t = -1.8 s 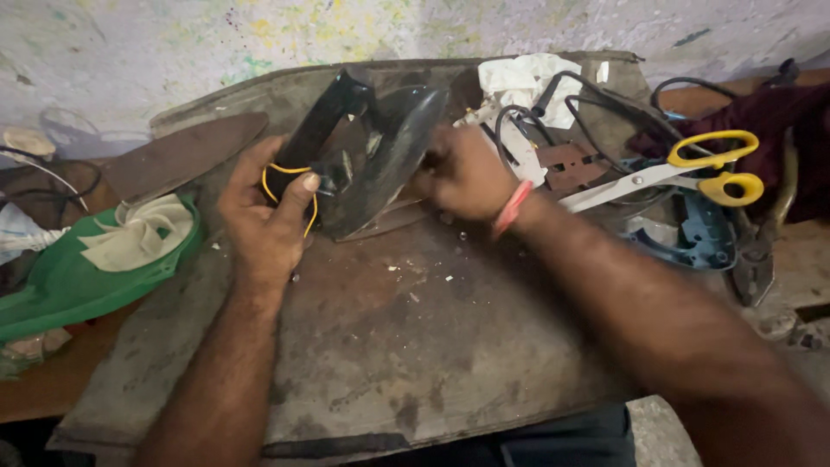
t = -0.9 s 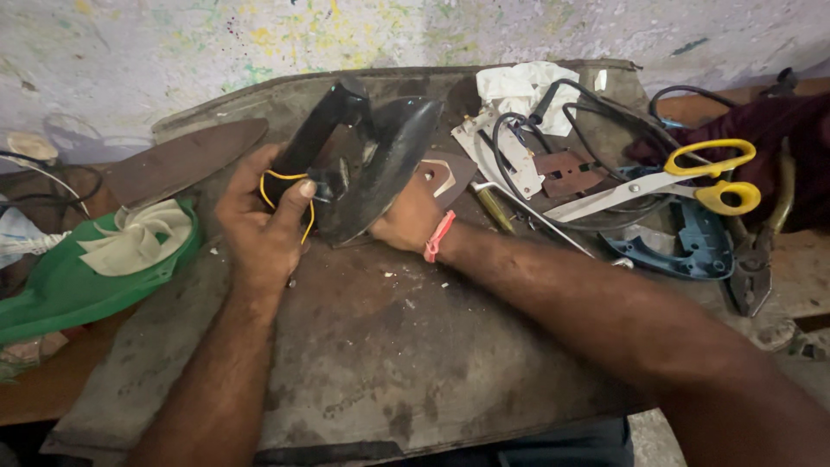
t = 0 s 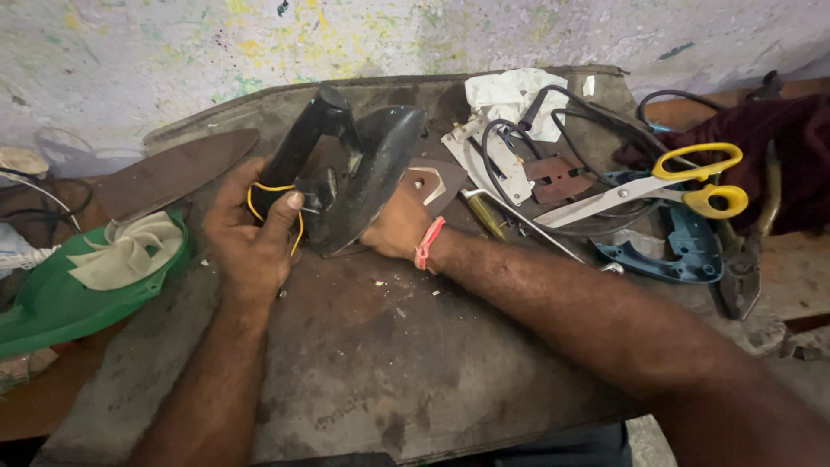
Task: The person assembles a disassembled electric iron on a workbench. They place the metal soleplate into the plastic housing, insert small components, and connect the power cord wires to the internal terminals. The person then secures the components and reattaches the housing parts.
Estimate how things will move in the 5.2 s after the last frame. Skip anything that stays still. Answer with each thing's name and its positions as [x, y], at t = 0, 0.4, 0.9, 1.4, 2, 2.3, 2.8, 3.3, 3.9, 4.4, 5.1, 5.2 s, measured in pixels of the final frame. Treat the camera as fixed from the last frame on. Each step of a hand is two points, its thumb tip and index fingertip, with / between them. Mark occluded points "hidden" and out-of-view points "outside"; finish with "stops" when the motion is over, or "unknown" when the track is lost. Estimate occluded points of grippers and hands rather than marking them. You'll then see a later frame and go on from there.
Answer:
right hand: [341, 220]/[335, 195] [341, 223]/[334, 192] [348, 218]/[333, 184] [346, 222]/[334, 190] [348, 221]/[337, 190] [350, 222]/[331, 197] [351, 224]/[334, 195] [346, 221]/[334, 196] [343, 224]/[332, 193] [340, 217]/[336, 188] [333, 202]/[323, 182] [337, 199]/[322, 182]

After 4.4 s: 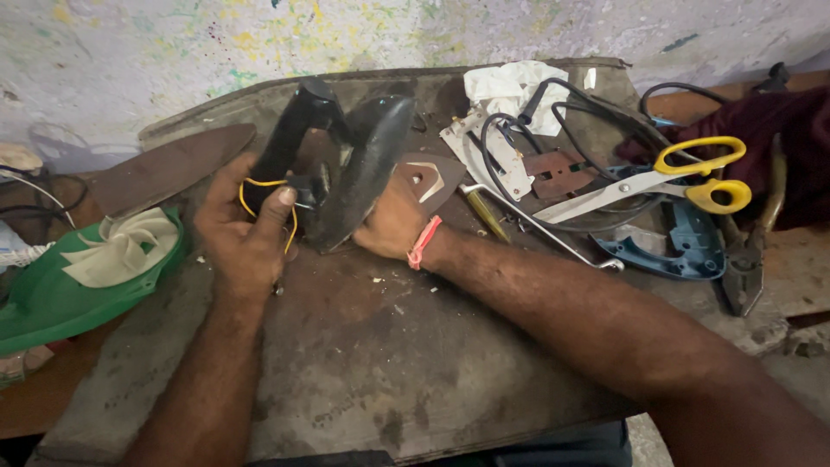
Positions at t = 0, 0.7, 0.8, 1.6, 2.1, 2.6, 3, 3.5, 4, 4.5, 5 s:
left hand: [287, 192]/[264, 163] [289, 193]/[265, 162] [290, 194]/[263, 163] [292, 193]/[268, 165] [293, 189]/[268, 162] [298, 188]/[274, 158] stops
right hand: [337, 214]/[333, 184] [330, 198]/[320, 178] [334, 195]/[319, 178] [346, 197]/[340, 182] [346, 193]/[337, 181] [347, 197]/[342, 184] [348, 194]/[344, 175] [345, 190]/[342, 175] [343, 189]/[344, 172] [348, 189]/[347, 176] [350, 191]/[349, 180]

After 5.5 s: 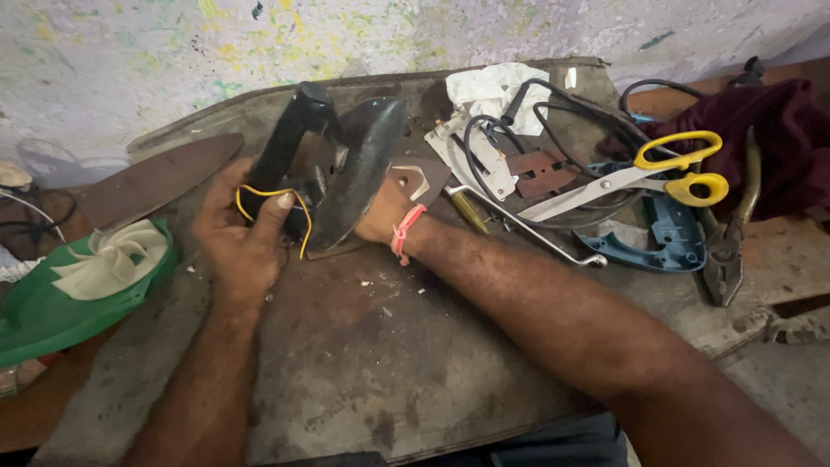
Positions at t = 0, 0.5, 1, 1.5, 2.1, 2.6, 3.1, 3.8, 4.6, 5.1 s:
black iron housing with handle and yellow wire: [327, 166] [313, 168] [280, 164] [263, 161] [260, 154] [263, 158] [267, 160] stops
left hand: [287, 196]/[260, 165] [279, 194]/[257, 174] [264, 201]/[245, 182] [254, 204]/[241, 189] [227, 210]/[237, 165] [229, 207]/[237, 163] [235, 211]/[242, 165] [236, 212]/[235, 159] stops
right hand: [335, 201]/[331, 188] [327, 201]/[319, 176] [356, 190]/[340, 176] [385, 110]/[417, 51] [339, 208]/[318, 177] [335, 222]/[307, 179] [348, 210]/[319, 186] [334, 203]/[323, 190] [339, 190]/[320, 187] [342, 192]/[324, 190]

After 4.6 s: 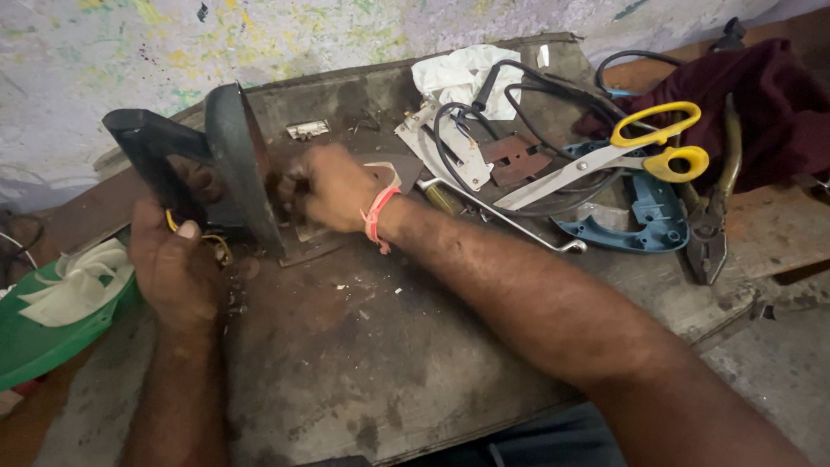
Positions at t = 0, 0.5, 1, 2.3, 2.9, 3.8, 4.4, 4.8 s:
left hand: [186, 230]/[182, 175] [187, 230]/[182, 173] [186, 230]/[184, 171] [189, 231]/[183, 171] [210, 225]/[188, 181] [207, 224]/[194, 196] [208, 225]/[194, 193] [213, 220]/[195, 187]
right hand: [303, 196]/[282, 195] [305, 197]/[286, 197] [301, 199]/[287, 196] [303, 183]/[282, 182] [300, 193]/[272, 163] [324, 143]/[330, 136] [294, 204]/[265, 191] [304, 206]/[288, 195]

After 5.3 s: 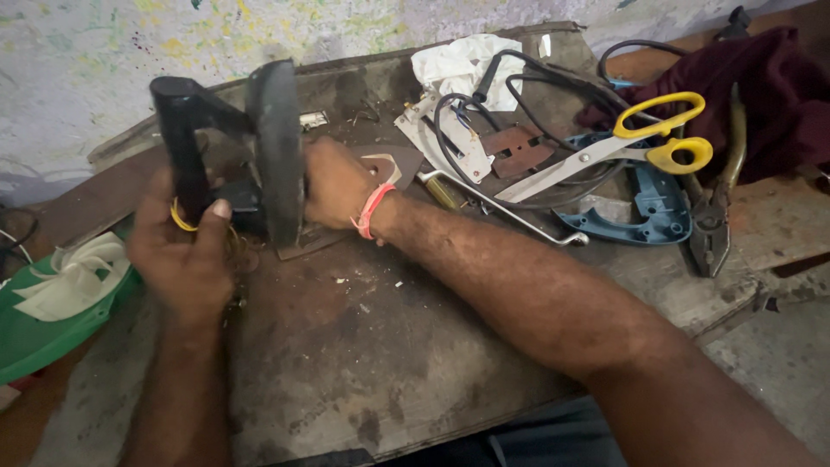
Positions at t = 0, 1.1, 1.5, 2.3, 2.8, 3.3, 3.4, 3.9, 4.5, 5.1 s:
black iron housing with handle and yellow wire: [243, 153] [276, 153] stops
left hand: [220, 204]/[187, 166] [233, 201]/[201, 165] [232, 203]/[199, 167] [232, 204]/[199, 164] [230, 204]/[197, 164] [232, 202]/[204, 168] [230, 205]/[199, 168] stops
right hand: [282, 199]/[274, 171] [275, 185]/[274, 166] [280, 184]/[277, 166] [278, 183]/[277, 162] [282, 177]/[276, 155] [290, 180]/[278, 164] [319, 171]/[294, 150] [456, 220]/[452, 211] [448, 230]/[439, 214] [371, 181]/[374, 174]

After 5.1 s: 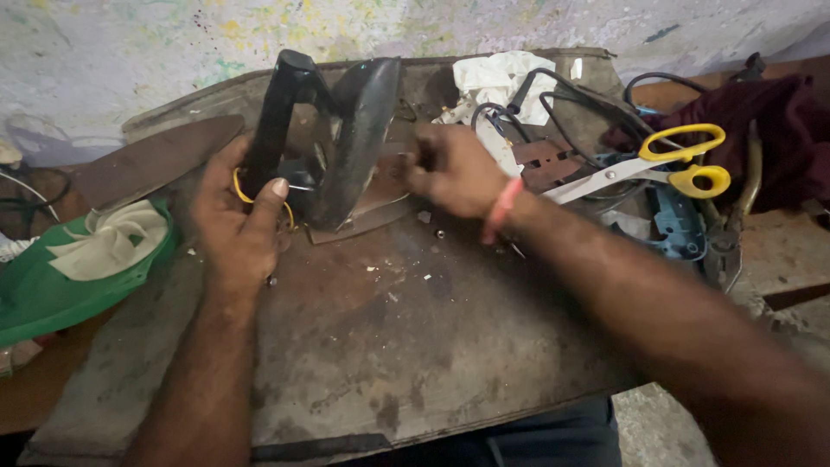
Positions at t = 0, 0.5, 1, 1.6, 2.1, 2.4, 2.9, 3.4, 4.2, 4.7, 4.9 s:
black iron housing with handle and yellow wire: [329, 143] [327, 142] [327, 142] [324, 142] [324, 143] [323, 141] [326, 143] [324, 143] [297, 142] [324, 138] [333, 137]
left hand: [283, 183]/[255, 141] [277, 185]/[252, 145] [278, 183]/[253, 144] [280, 182]/[256, 144] [280, 181]/[255, 144] [278, 182]/[254, 143] [281, 182]/[257, 144] [280, 181]/[255, 143] [299, 190]/[197, 127] [339, 221]/[220, 157] [345, 243]/[217, 167]
right hand: [415, 175]/[417, 168] [327, 174]/[319, 144] [331, 180]/[324, 159] [331, 174]/[324, 158] [330, 173]/[323, 157] [328, 172]/[324, 151] [332, 173]/[322, 155] [327, 165]/[318, 142] [320, 177]/[313, 149] [330, 167]/[321, 149] [334, 164]/[323, 148]

